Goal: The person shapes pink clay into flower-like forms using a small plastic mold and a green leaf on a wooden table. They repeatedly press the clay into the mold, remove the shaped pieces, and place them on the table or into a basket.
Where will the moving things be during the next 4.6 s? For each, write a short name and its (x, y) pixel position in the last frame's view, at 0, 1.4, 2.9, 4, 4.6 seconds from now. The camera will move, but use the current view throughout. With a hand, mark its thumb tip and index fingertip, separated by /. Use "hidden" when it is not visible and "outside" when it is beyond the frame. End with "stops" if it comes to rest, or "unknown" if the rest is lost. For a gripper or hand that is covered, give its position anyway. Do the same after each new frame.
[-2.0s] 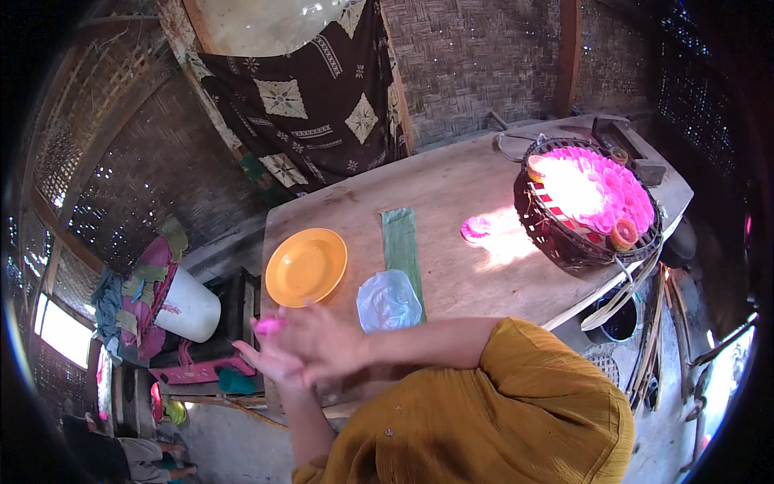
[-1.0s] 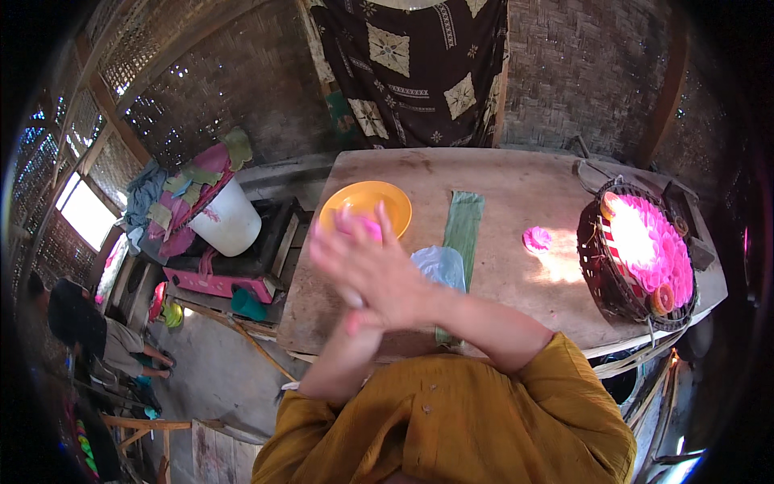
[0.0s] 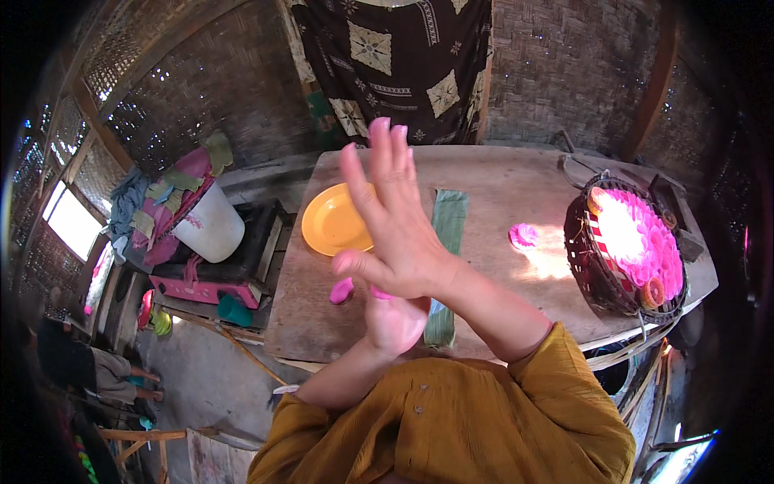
round translucent plastic sheet: (422, 277) (422, 277) (422, 277) (418, 265) (404, 270)
larger pink clay piece: (383, 290) hidden (400, 318) (443, 268) (423, 276)
left hand: (338, 262)/(372, 209) (355, 251)/(368, 198) (398, 261)/(425, 259) (415, 265)/(409, 260) (381, 262)/(376, 251)
right hand: (334, 271)/(349, 161) (356, 282)/(352, 200) (451, 229)/(446, 241) (456, 272)/(443, 259) (412, 283)/(415, 269)

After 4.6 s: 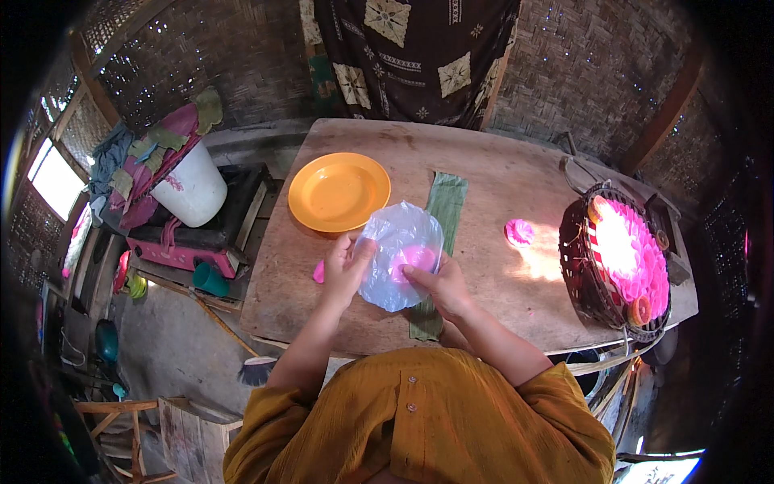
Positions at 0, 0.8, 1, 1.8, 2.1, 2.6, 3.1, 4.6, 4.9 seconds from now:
round translucent plastic sheet: (398, 255) (417, 270) (414, 286) (425, 232) (430, 208) (421, 267) (435, 219) (442, 279) (442, 279)
larger pink clay piece: (415, 263) (437, 282) (434, 285) (439, 250) (444, 211) (438, 276) (446, 222) (408, 245) (421, 237)
left hand: (372, 243)/(367, 230) (412, 351)/(429, 339) (412, 346)/(429, 337) (404, 349)/(422, 344) (402, 346)/(421, 342) (403, 350)/(421, 346) (402, 338)/(420, 337) (400, 241)/(394, 219) (408, 239)/(402, 231)
right hand: (404, 269)/(407, 253) (433, 284)/(437, 279) (428, 291)/(440, 271) (431, 252)/(451, 229) (434, 216)/(456, 197) (426, 275)/(444, 253) (434, 215)/(448, 197) (460, 262)/(475, 224) (412, 317)/(420, 251)

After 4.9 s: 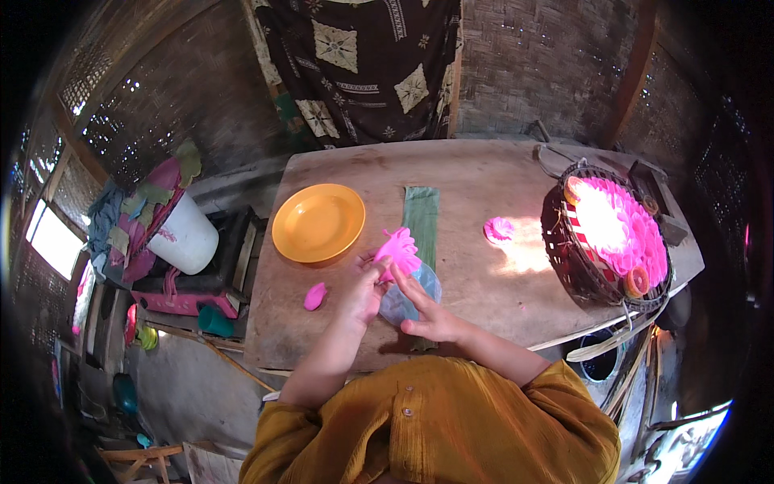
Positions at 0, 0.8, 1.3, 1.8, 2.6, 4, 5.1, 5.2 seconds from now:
larger pink clay piece: (398, 253) (415, 250) (408, 295) (408, 295) (410, 272) (413, 285) (415, 273) (416, 271)
left hand: (385, 257)/(380, 250) (396, 272)/(390, 260) (382, 247)/(416, 275) (378, 255)/(406, 274) (359, 250)/(396, 258) (381, 260)/(405, 263) (405, 281)/(393, 251) (404, 277)/(390, 248)
right hand: (397, 330)/(396, 267) (441, 267)/(416, 241) (431, 265)/(406, 236) (412, 263)/(416, 235) (429, 254)/(422, 255) (421, 271)/(419, 264) (423, 266)/(417, 263) (426, 260)/(418, 259)

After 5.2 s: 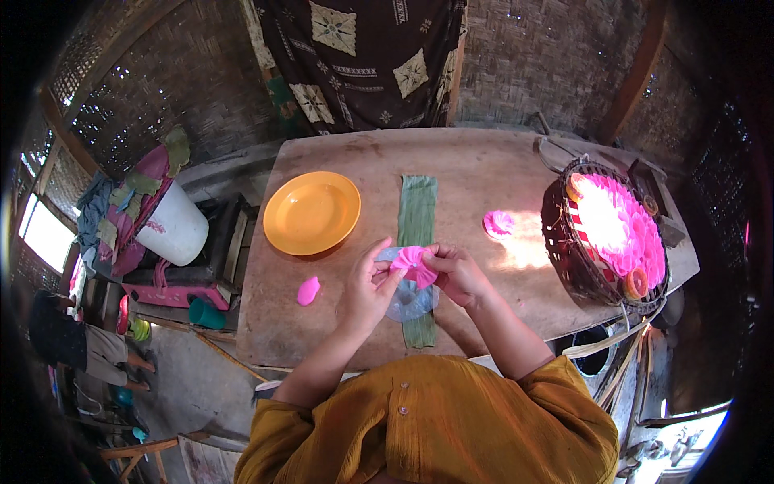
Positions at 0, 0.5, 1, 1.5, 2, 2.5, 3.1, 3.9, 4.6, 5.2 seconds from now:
round translucent plastic sheet: (406, 292) (406, 292) (406, 292) (406, 292) (395, 284) (392, 285) (421, 251) (394, 278) (412, 221) (380, 297)
larger pink clay piece: (415, 266) (452, 208) (471, 203) stops
medium pink clay piece: hidden (371, 276) (371, 276) (370, 278) (430, 244) (423, 264) (447, 256) (418, 288) (429, 211) (447, 277)
left hand: (402, 272)/(387, 241) (381, 267)/(361, 239) (358, 268)/(344, 248) (388, 301)/(349, 255) (385, 279)/(369, 269) (397, 270)/(388, 262) (409, 326)/(413, 313) (409, 355)/(420, 347) (415, 350)/(424, 345) (373, 283)/(353, 246)
right hand: (425, 255)/(416, 253) (448, 201)/(445, 202) (481, 190)/(484, 193) (378, 275)/(369, 263) (433, 240)/(430, 234) (419, 278)/(426, 251) (451, 248)/(440, 241) (414, 296)/(426, 266) (417, 203)/(437, 188) (449, 241)/(447, 261)

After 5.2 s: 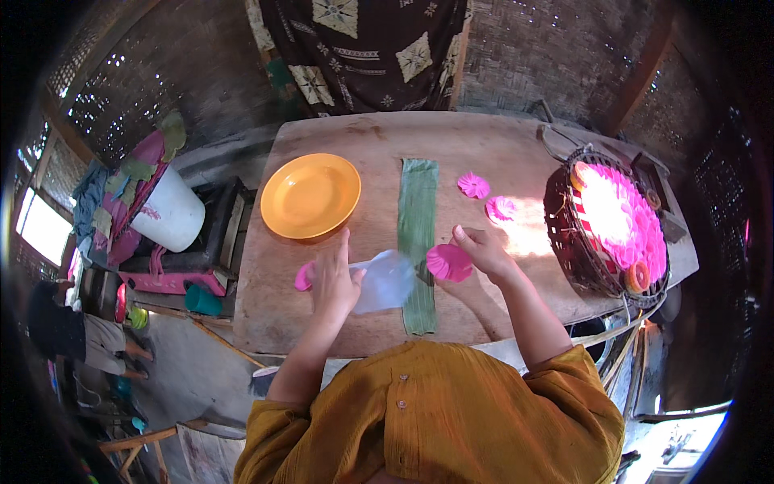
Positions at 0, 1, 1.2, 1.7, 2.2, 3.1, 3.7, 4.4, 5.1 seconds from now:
round translucent plastic sheet: (381, 282) (356, 285) stops
medium pink clay piece: (449, 263) (403, 270) (404, 270) (420, 264) (402, 257) (402, 279) (401, 277) (387, 254) (478, 159)
left hand: (372, 268)/(353, 230) (398, 271)/(390, 253) (399, 269)/(390, 257) (374, 256)/(363, 245) (370, 248)/(388, 246) (402, 281)/(402, 265) (402, 274)/(394, 250) (359, 247)/(376, 246) (332, 240)/(368, 225)
right hand: (451, 226)/(449, 247) (418, 247)/(400, 254) (410, 257)/(399, 259) (428, 251)/(413, 248) (422, 251)/(411, 254) (411, 270)/(406, 241) (409, 269)/(404, 236) (398, 277)/(395, 253) (468, 179)/(469, 169)

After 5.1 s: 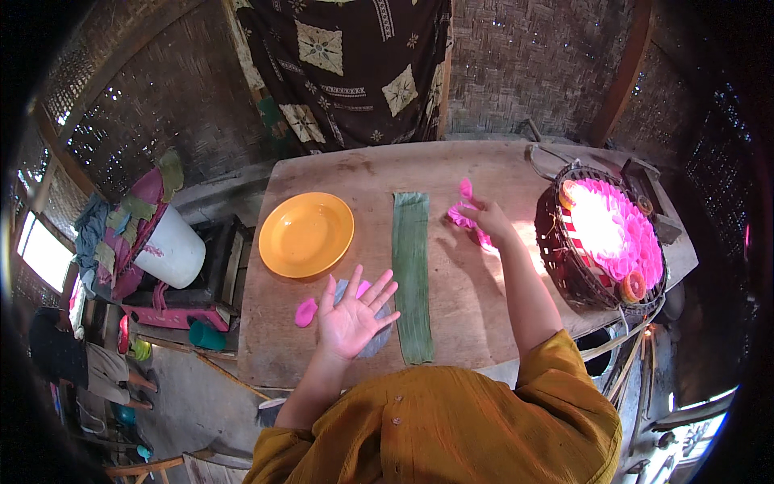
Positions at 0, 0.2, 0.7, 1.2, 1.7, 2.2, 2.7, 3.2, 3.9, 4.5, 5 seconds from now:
larger pink clay piece: (462, 215) (463, 214) (420, 221) (353, 327) (354, 328) (357, 321) (381, 310) (478, 215) (477, 227) stops
small oval pink clay lump: (305, 312) (305, 312) (305, 312) (305, 312) (305, 312) (305, 312) (305, 312) (305, 312) (307, 312) (375, 304) (357, 309)
medium pink clay piece: (466, 190) (480, 188) (430, 186) (348, 299) (358, 323) (362, 316) (390, 308) (481, 212) (478, 223) stops
small flat pink clay scrap: (362, 289) (362, 289) (362, 289) (362, 289) (362, 289) (362, 289) (362, 289) (362, 289) (352, 307) (373, 287) (378, 312)
left hand: (328, 279)/(363, 262) (328, 277)/(364, 263) (332, 269)/(361, 261) (334, 271)/(362, 252) (330, 268)/(359, 250) (313, 266)/(338, 247) (357, 297)/(364, 269) (309, 321)/(313, 297) (317, 320)/(301, 304) (382, 310)/(376, 292) (369, 313)/(359, 299)
right hand: (458, 209)/(459, 199) (475, 212)/(480, 189) (425, 213)/(425, 193) (386, 315)/(372, 293) (391, 328)/(368, 318) (400, 319)/(369, 310) (384, 298)/(383, 269) (478, 206)/(484, 189) (365, 296)/(352, 290) (377, 265)/(370, 275) (372, 310)/(373, 301)

